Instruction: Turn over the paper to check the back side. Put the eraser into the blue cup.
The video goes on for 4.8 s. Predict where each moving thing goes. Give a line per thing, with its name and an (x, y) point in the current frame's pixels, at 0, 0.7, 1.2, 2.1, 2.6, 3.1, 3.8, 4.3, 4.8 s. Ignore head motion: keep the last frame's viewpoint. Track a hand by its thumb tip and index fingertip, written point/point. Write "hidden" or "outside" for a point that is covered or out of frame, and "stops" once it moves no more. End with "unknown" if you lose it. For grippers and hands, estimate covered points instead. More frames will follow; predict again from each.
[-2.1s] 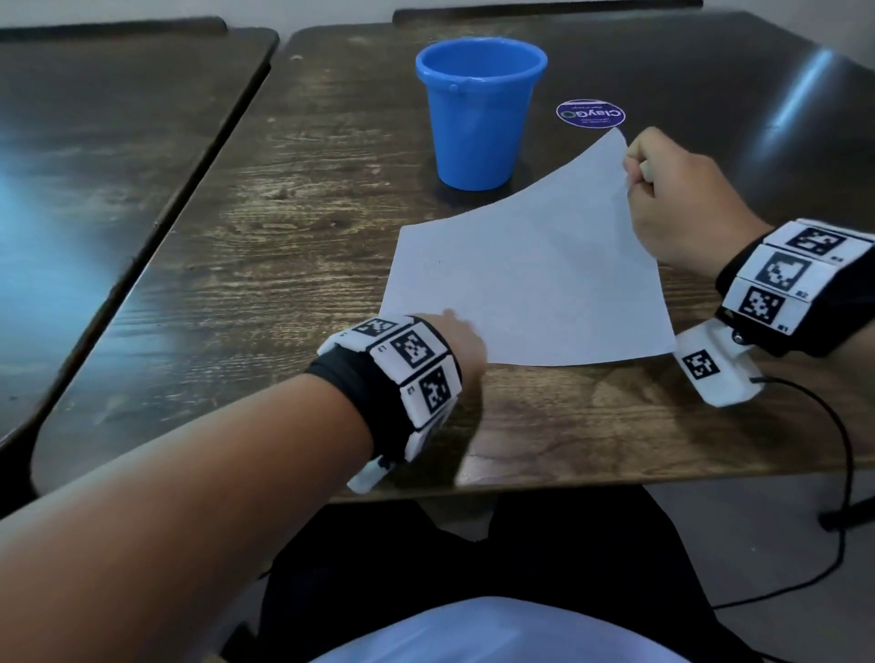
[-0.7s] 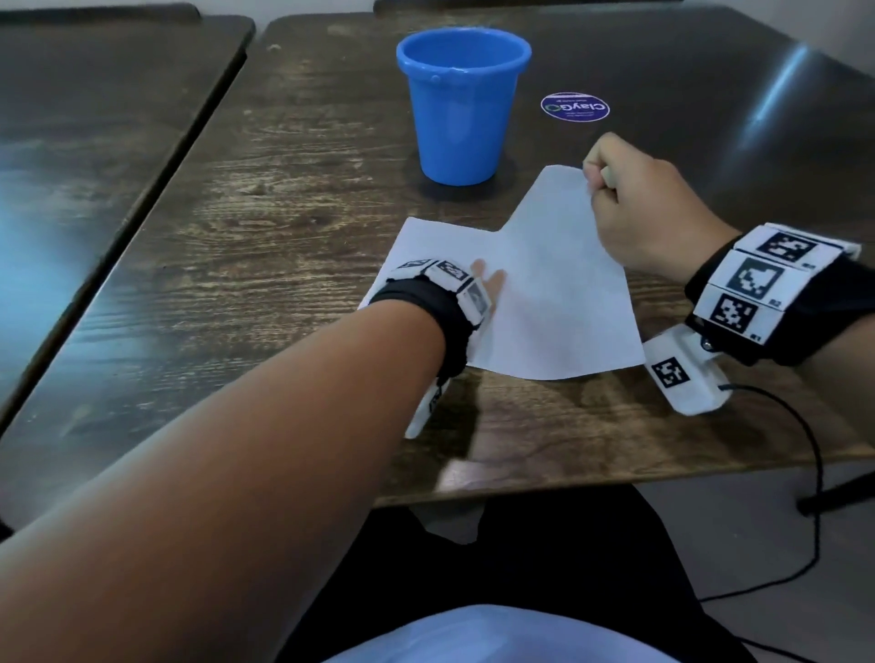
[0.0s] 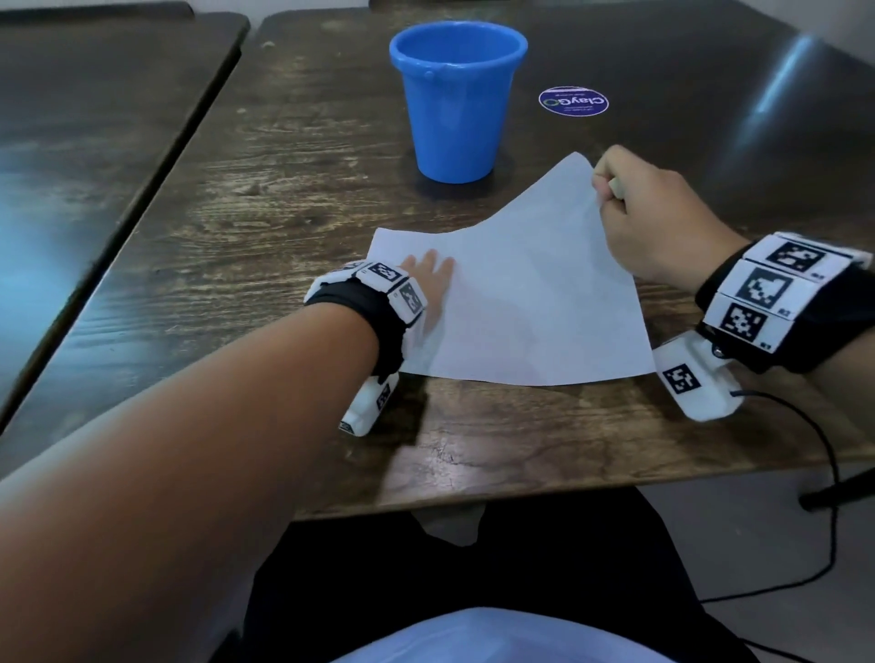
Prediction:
white sheet of paper: (513, 294) (512, 291) (514, 289) (539, 237) (566, 197) (605, 239) (604, 250) (595, 249) (586, 252)
small pale eraser: (617, 187) (623, 188) (627, 186) (676, 113) (731, 71) (745, 160) hidden hidden (613, 276)
left hand: (425, 301)/(439, 256) (382, 298)/(371, 289) (372, 318)/(371, 319) (368, 309)/(375, 303) (402, 244)/(418, 236) (412, 134)/(430, 132) (468, 265)/(482, 243) (463, 55)/(431, 82) (427, 8)/(426, 44)
right hand: (614, 196)/(601, 198) (623, 196)/(610, 198) (627, 194)/(613, 198) (672, 116)/(653, 120) (723, 78)/(703, 77) (749, 170)/(733, 173) (618, 249)/(639, 234) (599, 295)/(625, 290) (600, 294)/(585, 267)

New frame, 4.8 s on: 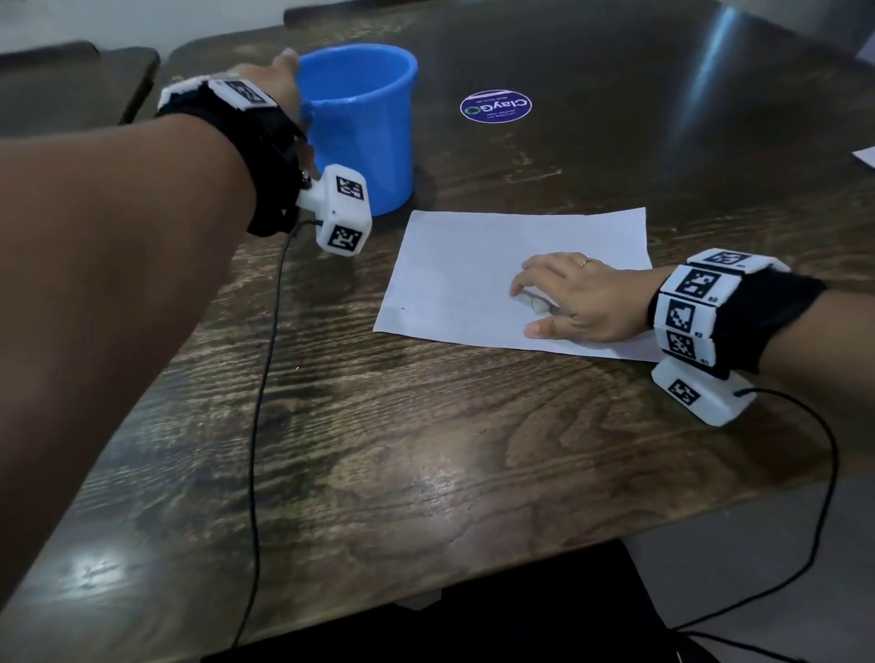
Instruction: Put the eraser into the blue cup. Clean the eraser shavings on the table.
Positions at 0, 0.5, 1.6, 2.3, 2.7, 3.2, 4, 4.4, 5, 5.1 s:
blue plastic cup: (355, 126) (350, 125) (18, 353) outside outside outside outside outside outside outside
left hand: (288, 44)/(301, 80) (288, 114)/(304, 126) outside outside outside outside outside outside outside outside
right hand: (528, 326)/(513, 293) (527, 326)/(510, 258) (282, 508)/(253, 479) (139, 554)/(116, 536) (121, 550)/(112, 522) (228, 455)/(231, 369) (150, 551)/(170, 433) (151, 528)/(174, 406) outside/(133, 577) (129, 662)/(151, 489)

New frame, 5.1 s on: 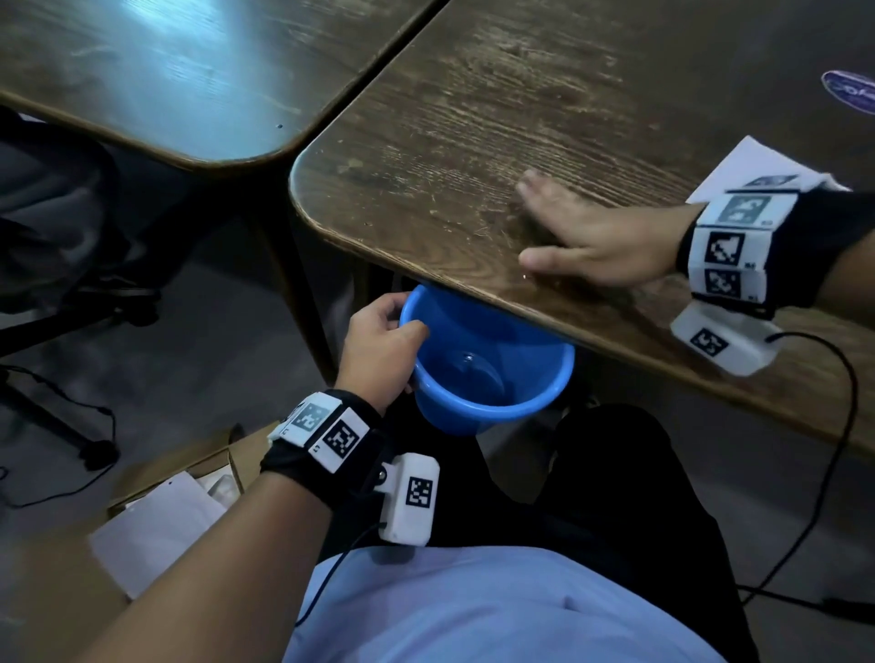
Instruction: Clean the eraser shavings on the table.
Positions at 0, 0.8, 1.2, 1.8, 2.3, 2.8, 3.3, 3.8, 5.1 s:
blue plastic cup: (484, 361) (483, 364) (478, 365) (482, 363) (488, 363) (494, 372) (511, 371) (521, 380) (530, 389)
left hand: (419, 328)/(430, 305) (416, 330)/(428, 306) (418, 327)/(428, 305) (419, 322)/(433, 303) (418, 327)/(432, 309) (437, 330)/(444, 308) (457, 328)/(449, 323) (456, 339)/(465, 326) (466, 339)/(480, 320)
right hand: (523, 263)/(518, 193) (535, 280)/(532, 204) (503, 369)/(469, 274) (486, 339)/(464, 253) (550, 194)/(571, 153) (516, 366)/(476, 284) (613, 170)/(636, 138) (526, 322)/(511, 240) (512, 270)/(499, 199)

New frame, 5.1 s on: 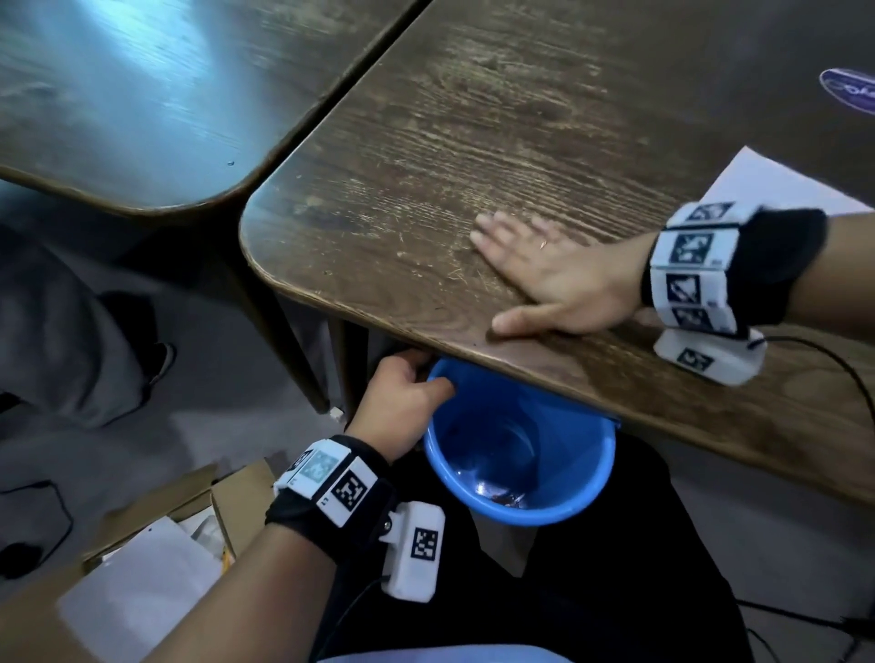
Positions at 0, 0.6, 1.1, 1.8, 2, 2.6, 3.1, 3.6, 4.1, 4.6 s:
blue plastic cup: (518, 444) (512, 436) (500, 432) (492, 429) (484, 435) (497, 442) (509, 438) (514, 444) (534, 451) (518, 442)
left hand: (445, 389)/(460, 367) (440, 389)/(449, 376) (445, 382)/(438, 374) (432, 380)/(432, 361) (436, 375)/(435, 361) (446, 393)/(449, 369) (446, 391)/(450, 371) (443, 395)/(456, 376) (461, 399)/(475, 377) (458, 388)/(455, 376)
right hand: (488, 322)/(475, 234) (498, 342)/(483, 254) (534, 318)/(515, 233) (525, 333)/(511, 249) (504, 471)/(451, 359) (508, 460)/(463, 339) (535, 212)/(515, 193) (551, 178)/(577, 139) (482, 368)/(461, 269) (534, 199)/(548, 152)

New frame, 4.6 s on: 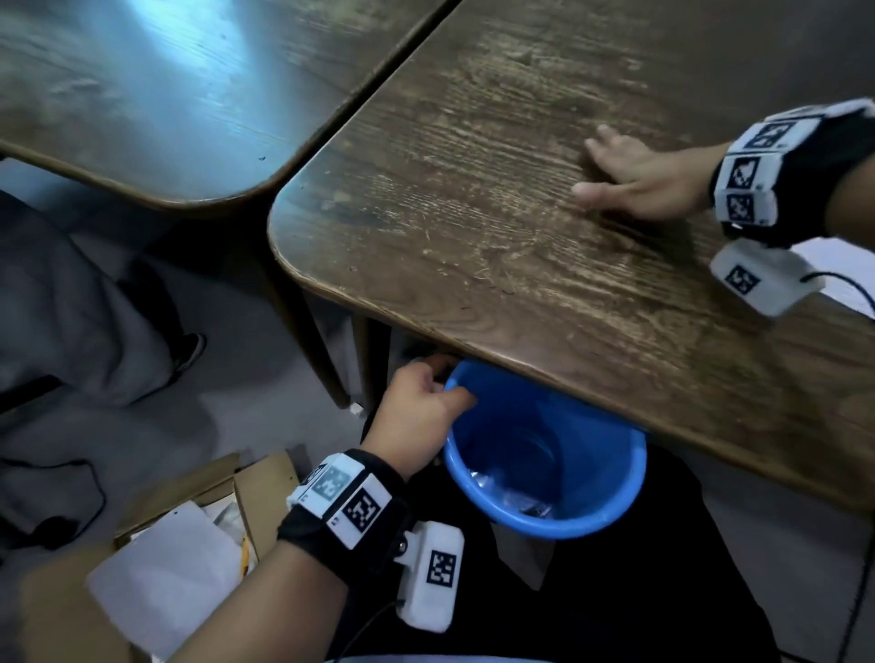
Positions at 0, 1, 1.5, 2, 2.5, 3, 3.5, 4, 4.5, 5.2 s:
left hand: (482, 392)/(479, 379) (480, 394)/(473, 384) (472, 396)/(477, 387) (458, 392)/(463, 380) (467, 389)/(464, 376) (458, 394)/(466, 374) (463, 387)/(465, 370) (472, 391)/(469, 385) (462, 396)/(470, 388) (470, 395)/(462, 390)
right hand: (569, 199)/(585, 150) (564, 303)/(545, 215) (535, 478)/(487, 341) (523, 413)/(499, 293) (518, 329)/(501, 246) (511, 419)/(453, 341) (491, 406)/(459, 289) (508, 354)/(475, 255) (511, 467)/(463, 344) (615, 253)/(619, 195)

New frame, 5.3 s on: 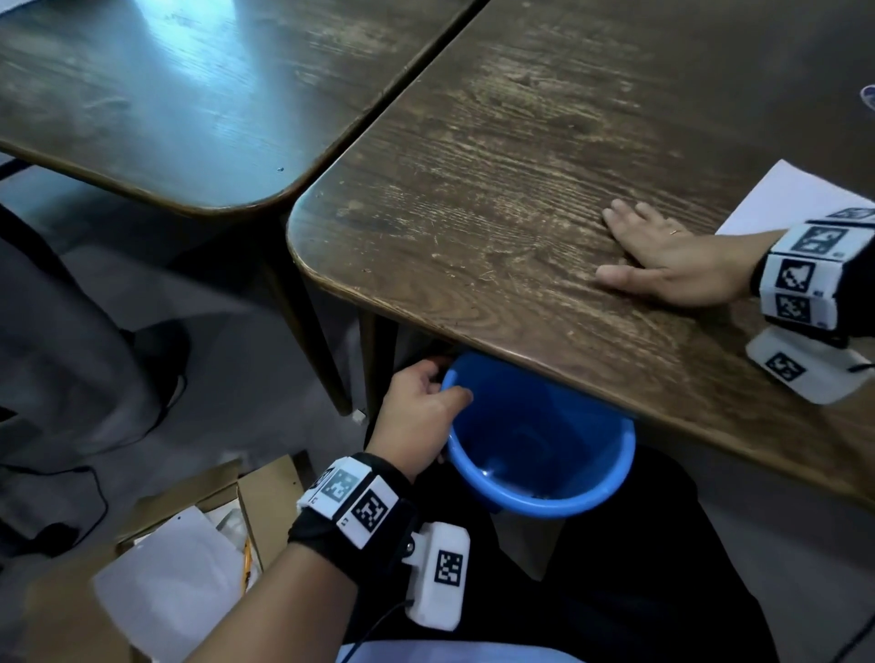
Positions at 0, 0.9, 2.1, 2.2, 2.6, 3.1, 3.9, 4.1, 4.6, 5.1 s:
blue plastic cup: (537, 436) (552, 445) (553, 464) (570, 459) (576, 460) (584, 465) (586, 463) (556, 466) (572, 460) (576, 467)
left hand: (467, 390)/(463, 389) (478, 394)/(480, 389) (513, 398)/(499, 398) (511, 399)/(499, 394) (513, 402)/(512, 391) (515, 407)/(516, 397) (512, 406)/(507, 403) (509, 409)/(516, 401) (503, 411)/(509, 393) (518, 410)/(520, 393)
right hand: (593, 276)/(601, 220) (614, 307)/(609, 240) (558, 515)/(515, 364) (581, 430)/(544, 304) (582, 440)/(572, 322) (633, 376)/(627, 281) (610, 418)/(603, 305) (572, 545)/(545, 382) (592, 463)/(593, 329) (629, 501)/(563, 363)

